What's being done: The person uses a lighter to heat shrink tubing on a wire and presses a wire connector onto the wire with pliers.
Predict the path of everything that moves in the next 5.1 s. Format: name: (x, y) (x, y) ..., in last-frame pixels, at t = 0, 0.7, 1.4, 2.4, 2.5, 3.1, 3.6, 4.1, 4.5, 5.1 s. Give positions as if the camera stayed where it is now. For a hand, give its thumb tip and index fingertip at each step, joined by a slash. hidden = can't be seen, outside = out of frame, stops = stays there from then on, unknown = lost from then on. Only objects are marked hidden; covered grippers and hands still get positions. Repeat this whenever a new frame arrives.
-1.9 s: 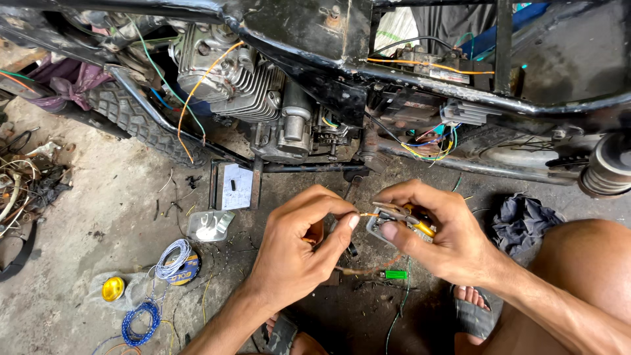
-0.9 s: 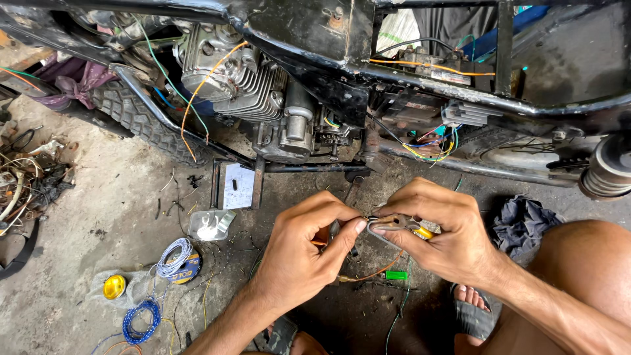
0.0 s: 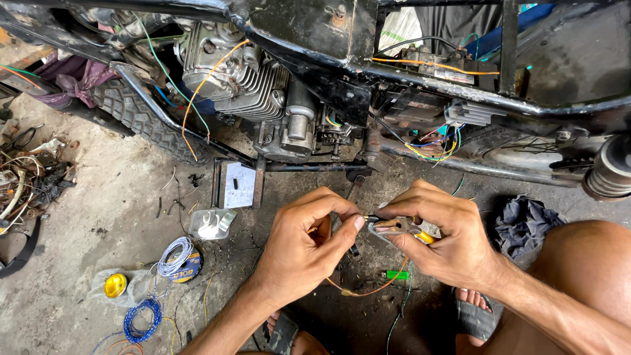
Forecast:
yellow-handled pliers: (408, 228) (405, 219) (412, 227) (398, 237) (404, 226) (417, 206) (426, 196) (435, 198) (418, 209) (414, 244)
orange wire with black sleeve and connector: (365, 219) (364, 225) (365, 226) (365, 232) (368, 222) (375, 211) (379, 212) (376, 207) (383, 215) (379, 228)
left hand: (360, 219)/(359, 225) (361, 228)/(370, 213) (365, 227)/(368, 224) (365, 234)/(362, 239) (370, 223)/(368, 225) (368, 206)/(369, 211) (370, 205)/(374, 206) (366, 207)/(373, 205) (368, 211)/(383, 210) (377, 228)/(395, 208)
right hand: (381, 230)/(382, 215) (378, 228)/(376, 220) (382, 228)/(380, 224) (377, 233)/(372, 226) (383, 228)/(377, 212) (396, 217)/(400, 233) (392, 216)/(396, 228) (393, 214)/(391, 223) (394, 216)/(380, 230) (411, 227)/(388, 223)

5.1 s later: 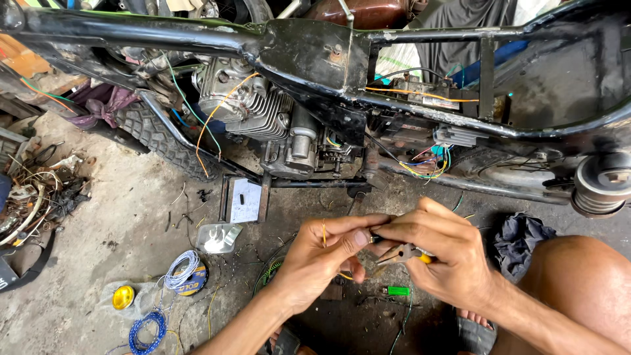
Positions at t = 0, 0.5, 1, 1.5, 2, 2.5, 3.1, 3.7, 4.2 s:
yellow-handled pliers: (406, 253) (409, 279) (410, 252) (408, 219) (387, 295) (375, 335) stops
orange wire with black sleeve and connector: (373, 238) (378, 249) (378, 230) (367, 217) (327, 249) (327, 234) (351, 238) (342, 231) (345, 235)
left hand: (371, 237)/(388, 220) (373, 247)/(395, 229) (371, 230)/(372, 234) (369, 224)/(372, 219) (322, 211)/(330, 207) (318, 244)/(325, 232) (346, 240)/(343, 232) (331, 237)/(329, 228) (335, 239)/(332, 229)
right hand: (401, 236)/(380, 233) (391, 275)/(387, 239) (398, 238)/(387, 223) (389, 225)/(384, 238) (381, 280)/(392, 297) (350, 293)/(357, 300) (366, 224)/(375, 250) (377, 225)/(383, 239) (384, 235)/(376, 229)

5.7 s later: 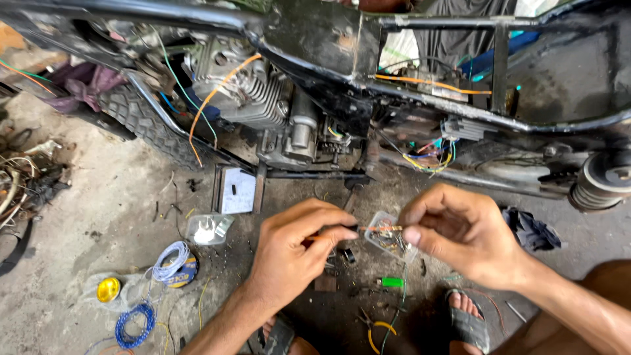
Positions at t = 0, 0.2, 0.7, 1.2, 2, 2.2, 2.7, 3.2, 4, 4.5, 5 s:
green lighter: (391, 282) (391, 282) (384, 273) (401, 228) (430, 180) (398, 209) (392, 208) (389, 211) (385, 213) (393, 211) (429, 216)
orange wire with black sleeve and connector: (365, 229) (350, 221) (354, 223) (358, 226) (359, 181) (371, 177) (383, 184) (383, 187) (384, 193) (384, 192) (376, 211)
left hand: (351, 226)/(353, 224) (350, 227)/(344, 218) (353, 231)/(338, 224) (356, 229)/(339, 226) (349, 196)/(349, 195) (353, 195)/(354, 195) (364, 198)/(364, 194) (368, 199)/(368, 198) (369, 206)/(372, 203) (365, 204)/(369, 204) (355, 219)/(366, 215)
right hand: (409, 237)/(411, 228) (392, 213)/(384, 214) (398, 278)/(387, 271) (425, 223)/(369, 219) (446, 153)/(415, 175) (389, 199)/(387, 191) (399, 196)/(375, 222) (395, 195)/(370, 216) (389, 200)/(387, 224) (402, 197)/(383, 219) (384, 220)/(376, 205)

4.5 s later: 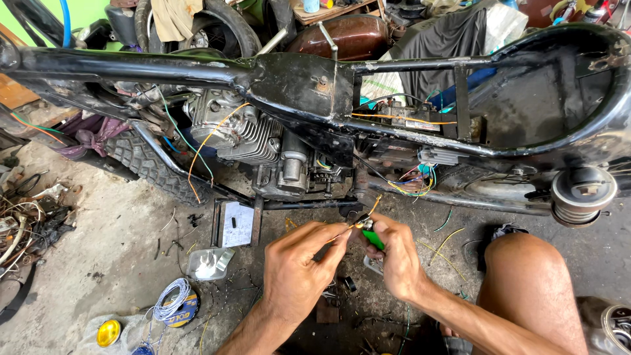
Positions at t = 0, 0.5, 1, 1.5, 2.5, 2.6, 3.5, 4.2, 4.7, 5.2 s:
green lighter: (373, 237) (400, 240) (421, 239) (417, 249) (423, 230) (424, 222) (413, 223) (423, 219) (414, 241) (420, 235)
orange wire with black sleeve and connector: (362, 220) (356, 238) (357, 238) (367, 241) (362, 237) (363, 234) (369, 247) (366, 236) stops
left hand: (345, 232)/(349, 231) (339, 247)/(348, 242) (340, 245)/(345, 226) (357, 246)/(361, 245) (356, 243)/(356, 235) (356, 242)/(357, 234) (361, 255)/(363, 242) (359, 246)/(360, 236) stops
right hand: (382, 224)/(369, 245) (364, 246)/(357, 232) (381, 241)/(375, 230) (381, 241)/(371, 236) (378, 242)/(372, 221) (381, 237)/(374, 225) (382, 251)/(376, 244) (381, 235)/(373, 232) (377, 241)/(367, 227) (378, 232)/(377, 229)

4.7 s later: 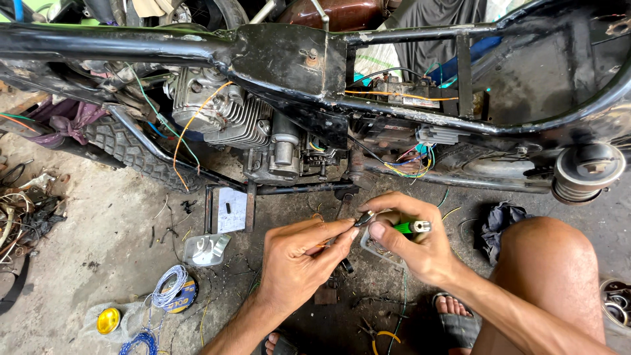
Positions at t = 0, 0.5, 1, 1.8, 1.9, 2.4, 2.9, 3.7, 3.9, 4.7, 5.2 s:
green lighter: (411, 228) (418, 221) (416, 221) (416, 218) (418, 216) (418, 224) (425, 230) (411, 224) (407, 227) (376, 231) (376, 233)
orange wire with black sleeve and connector: (362, 219) (363, 219) (347, 220) (356, 219) (357, 217) (363, 230) (360, 228) (361, 232) (364, 235) (359, 212) (359, 214)
left hand: (355, 234)/(356, 221) (357, 232)/(354, 221) (314, 212)/(325, 198) (348, 229)/(351, 217) (346, 226)/(351, 215) (354, 238)/(359, 232) (346, 239)/(351, 227) (354, 237)/(357, 232) (357, 239)/(359, 234) (356, 222)/(353, 216) (355, 224)/(354, 216)
right hand: (372, 228)/(362, 214) (373, 219)/(372, 215) (370, 222)/(369, 213) (365, 221)/(367, 223) (371, 216)/(366, 220) (370, 232)/(373, 235) (370, 243)/(369, 218) (370, 236)/(368, 229) (371, 235)/(372, 230) (382, 219)/(367, 235) (383, 217)/(376, 237)

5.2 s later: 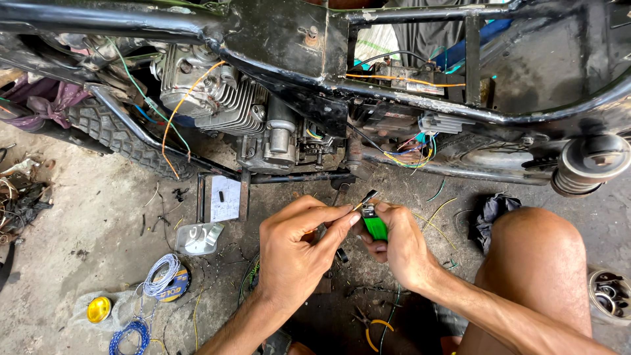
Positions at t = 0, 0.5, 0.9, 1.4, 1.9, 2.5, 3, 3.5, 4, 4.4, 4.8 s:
green lighter: (375, 224) (415, 213) (414, 212) (386, 220) (381, 224) (417, 252) (413, 251) (422, 244) (426, 236) (429, 229) (442, 182)
orange wire with black sleeve and connector: (359, 205) (356, 214) (357, 213) (359, 208) (368, 213) (362, 222) (361, 225) (363, 231) (362, 221) (361, 218) (356, 229)
left hand: (355, 216)/(354, 207) (354, 221)/(354, 220) (358, 220)/(356, 221) (351, 213)/(353, 213) (362, 225)/(363, 215) (355, 222)/(361, 216) (362, 226)/(370, 217) (359, 218)/(367, 221) (354, 217)/(361, 223) (358, 224)/(360, 219) (292, 200)/(312, 168)
right hand: (382, 208)/(374, 229) (367, 214)/(364, 208) (364, 213)/(364, 209) (392, 210)/(372, 228) (396, 211)/(375, 229) (366, 229)/(367, 217) (363, 228)/(368, 217) (362, 237)/(365, 215) (364, 230)/(367, 211) (371, 224)/(372, 213) (398, 173)/(400, 163)

